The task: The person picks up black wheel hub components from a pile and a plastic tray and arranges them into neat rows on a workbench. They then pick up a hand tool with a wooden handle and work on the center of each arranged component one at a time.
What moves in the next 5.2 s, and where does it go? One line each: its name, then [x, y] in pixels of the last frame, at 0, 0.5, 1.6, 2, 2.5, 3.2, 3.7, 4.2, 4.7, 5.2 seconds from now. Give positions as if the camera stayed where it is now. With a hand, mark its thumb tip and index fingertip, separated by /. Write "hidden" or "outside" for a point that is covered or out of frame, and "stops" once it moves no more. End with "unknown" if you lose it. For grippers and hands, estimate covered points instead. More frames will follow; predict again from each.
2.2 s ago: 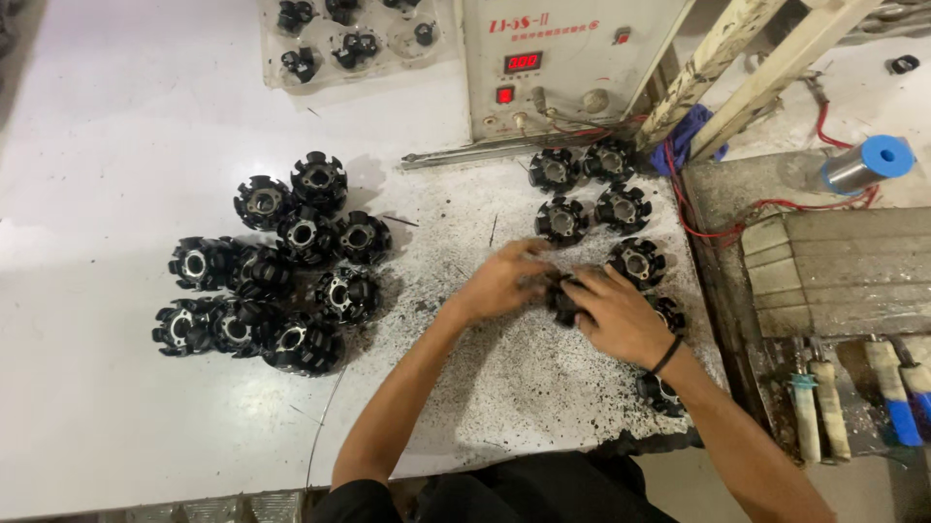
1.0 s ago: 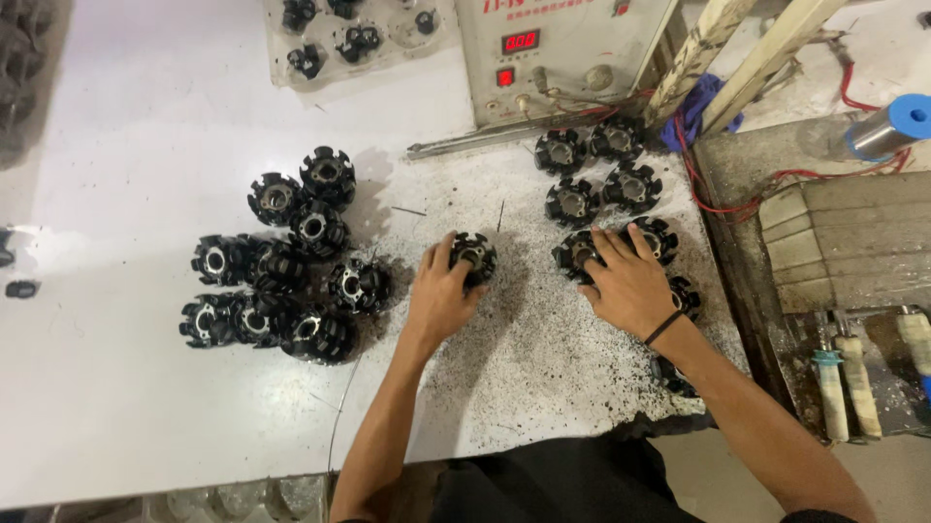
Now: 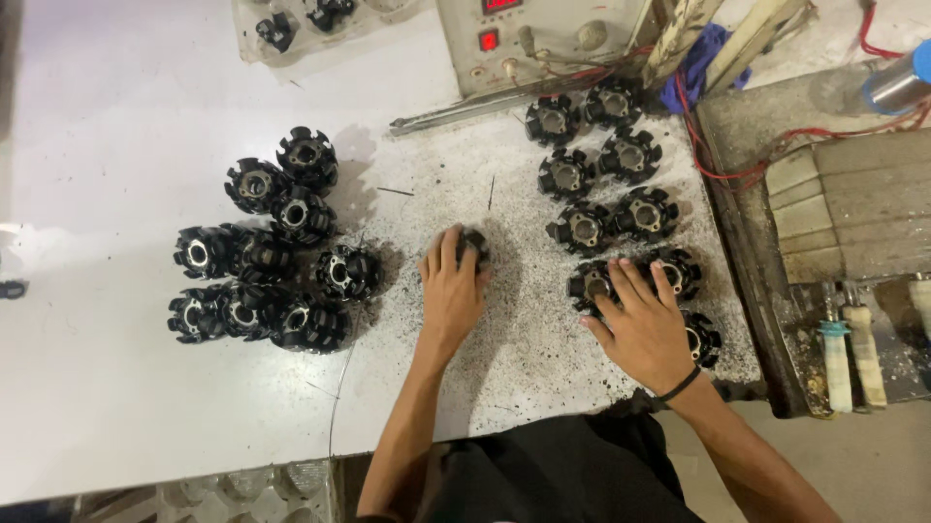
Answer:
black wheel hub: [465, 250] [609, 377] [610, 353] stops
black wheel hub: [348, 272] [348, 272] [451, 259] [492, 192] [489, 160] [495, 131] stops
black wheel hub: hidden hidden [372, 259] [415, 245] [518, 230] [506, 184] stops
black wheel hub: [305, 154] [305, 154] [305, 154] [305, 154] [305, 154] [300, 148] [377, 198] [446, 224] [526, 264] [518, 240]
left hand: [485, 269]/[470, 249] [591, 397]/[598, 371] [457, 296]/[455, 276] [443, 263]/[423, 249] [498, 192]/[497, 160] [385, 135]/[345, 108] [373, 223]/[379, 207] [466, 264]/[457, 237] [512, 219]/[506, 194] [437, 228]/[407, 217]
right hand: [586, 321]/[601, 296] [621, 340]/[608, 304] [529, 315]/[524, 282] [494, 226]/[505, 205] [511, 258]/[515, 226] [511, 228]/[528, 199] [502, 214]/[525, 199] [509, 212]/[526, 193] [521, 300]/[539, 276] [519, 274]/[527, 242]

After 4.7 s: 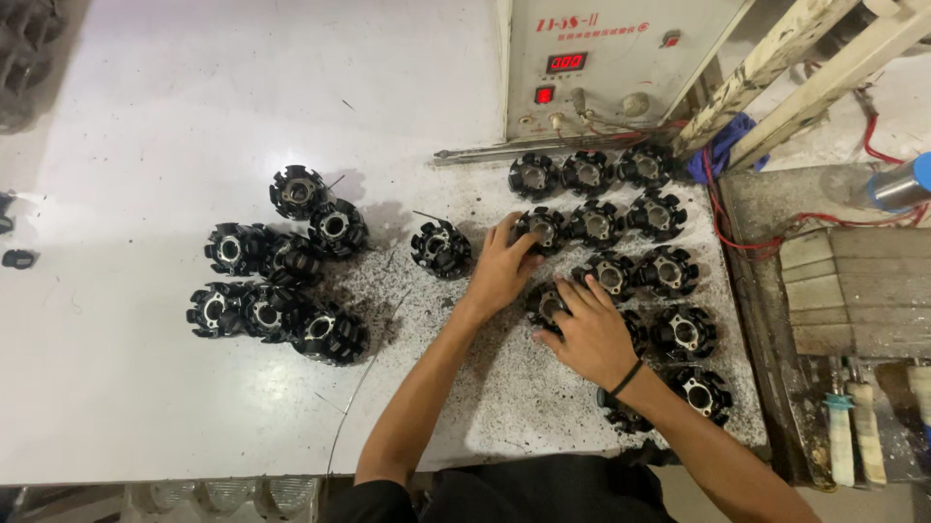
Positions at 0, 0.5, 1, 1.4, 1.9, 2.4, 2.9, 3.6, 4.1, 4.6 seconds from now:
black wheel hub: [548, 305] [544, 281] stops
black wheel hub: [439, 247] [442, 245] [548, 349] [549, 341] [554, 341] stops
black wheel hub: hidden hidden [449, 256] [458, 267] [554, 411] [560, 406] [567, 403] stops
left hand: [538, 261]/[536, 236] [466, 259]/[439, 245] [531, 350]/[527, 310] [481, 290]/[467, 277] [533, 389]/[548, 355] [538, 308]/[542, 285] [487, 304]/[472, 272] [349, 342]/[320, 335] stops
right hand: [539, 339]/[557, 318] [539, 314]/[549, 284] [552, 359]/[553, 332] [544, 376]/[557, 346] [557, 452]/[562, 415] [559, 444]/[569, 411] [573, 413]/[580, 394] unknown

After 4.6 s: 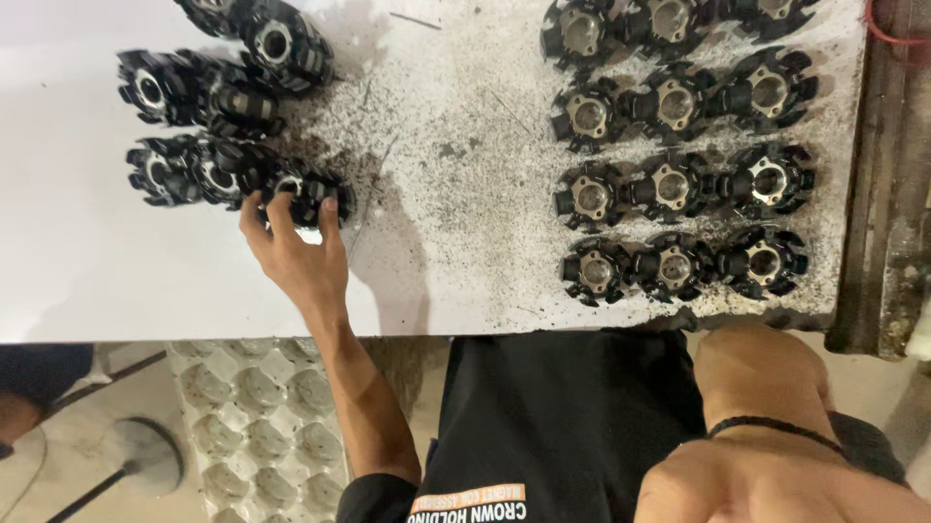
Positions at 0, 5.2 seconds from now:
black wheel hub: [303, 196] [497, 205]
left hand: [328, 202]/[289, 194] [398, 436]/outside

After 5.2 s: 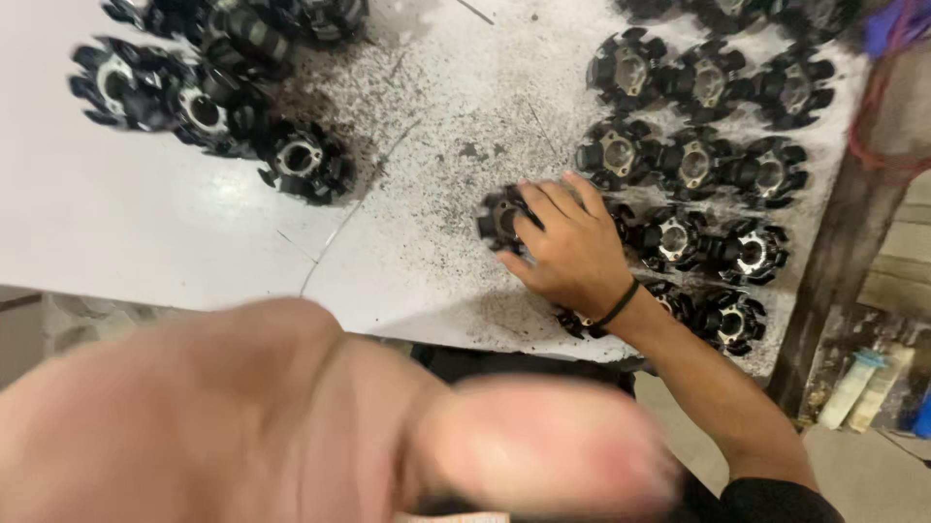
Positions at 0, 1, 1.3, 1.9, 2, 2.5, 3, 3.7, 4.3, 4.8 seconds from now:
black wheel hub: [509, 221] outside outside outside stops
black wheel hub: [304, 160] [511, 146] [518, 127] [538, 49] [542, 45] [543, 47] [545, 45] [554, 42] stops
black wheel hub: hidden outside outside outside outside [387, 20] [524, 159] [535, 129] stops
black wheel hub: hidden hidden hidden hidden hidden hidden [398, 27] [485, 211] [518, 217] [527, 214]
black wheel hub: hidden hidden hidden hidden hidden hidden hidden [402, 37] [417, 74] [509, 293]
right hand: [515, 255]/[533, 217] [542, 47]/[558, 12] [501, 178]/[530, 146] [510, 101]/[543, 62] [526, 137]/[557, 83] [529, 96]/[551, 72] [557, 110]/[560, 61] [518, 169]/[547, 146] [506, 257]/[527, 219] [517, 322]/[518, 286]

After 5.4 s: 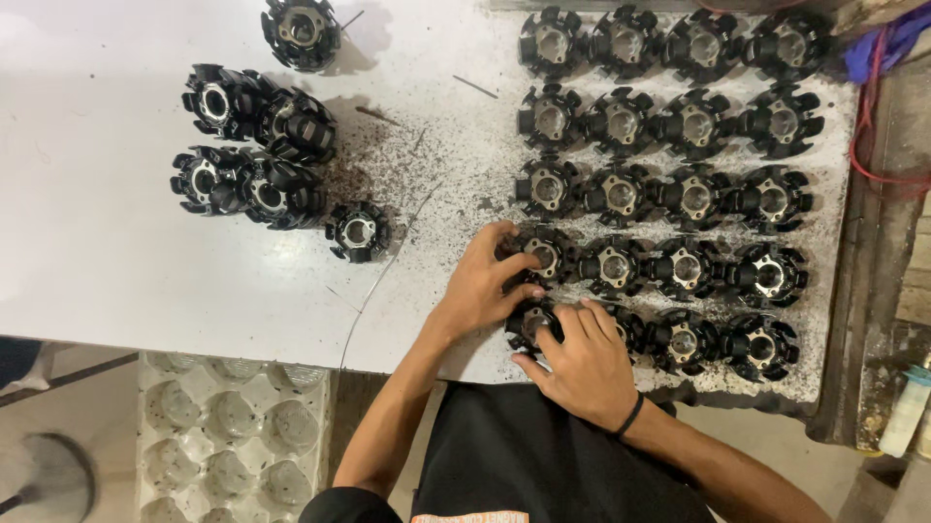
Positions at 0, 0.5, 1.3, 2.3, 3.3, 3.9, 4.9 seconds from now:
black wheel hub: [355, 231] [357, 229] [470, 112] [478, 56] [479, 26] stops
black wheel hub: [276, 192] [276, 192] [273, 177] [481, 135] [478, 102] stops
black wheel hub: [297, 125] [297, 125] [297, 125] [297, 125] [312, 109] [479, 192] [479, 175]
black wheel hub: hidden hidden hidden hidden hidden [344, 119] [470, 239]
left hand: [541, 294]/[535, 263] [391, 248]/[351, 228] [333, 172]/[276, 172] [494, 85]/[490, 49] [343, 121]/[313, 114] [384, 145]/[343, 116] [423, 179]/[392, 172]
right hand: [518, 360]/[541, 332] [534, 324]/[548, 289] [478, 153]/[485, 127] [472, 176]/[497, 150] [479, 145]/[493, 113] [483, 228]/[495, 192] [483, 279]/[478, 243]

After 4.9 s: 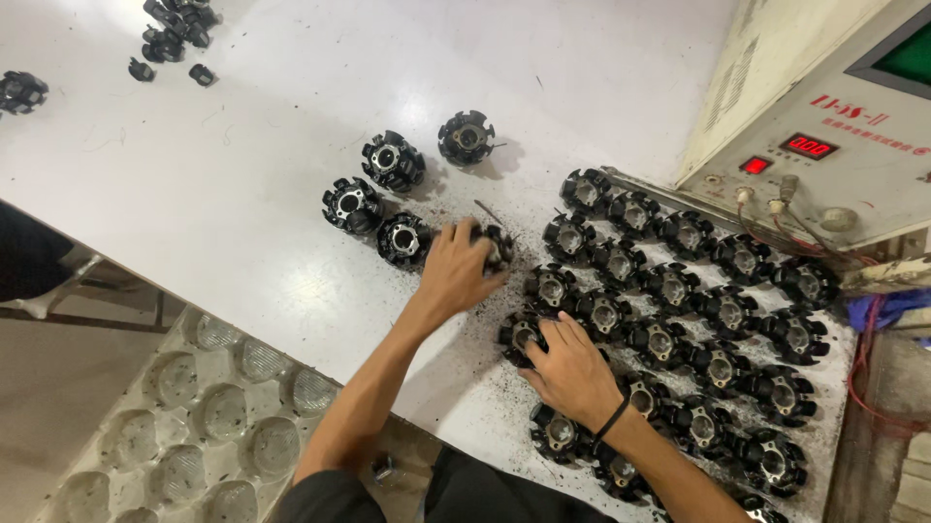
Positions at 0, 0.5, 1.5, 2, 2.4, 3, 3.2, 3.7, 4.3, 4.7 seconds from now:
black wheel hub: [490, 250] [503, 402] stops
black wheel hub: [403, 240] [403, 240] [403, 240] [403, 240] [418, 239] [399, 224] [461, 235] [512, 222] stops
black wheel hub: [390, 160] [390, 160] [390, 160] [390, 160] [390, 160] [486, 171] [524, 175] [532, 176] stops
black wheel hub: hidden hidden hidden hidden hidden [434, 190] [434, 190] [440, 190] [493, 276] [495, 268]
black wheel hub: hidden hidden hidden hidden hidden hidden hidden hidden [436, 192] [458, 297]
left hand: [501, 277]/[478, 262] [494, 443]/[503, 411] [641, 241]/[645, 180] [588, 238]/[574, 177] [433, 260]/[416, 239] [423, 243]/[399, 230] [468, 267]/[461, 243] [460, 209]/[439, 167] [449, 211]/[431, 178] [479, 318]/[453, 303]
right hand: [522, 375]/[528, 343] [532, 380]/[534, 353] [649, 259]/[676, 217] [652, 261]/[674, 220] [524, 249]/[535, 202] [467, 194]/[488, 173] [503, 206]/[530, 187] [511, 256]/[525, 240] [495, 312]/[508, 287] [508, 298]/[502, 273]

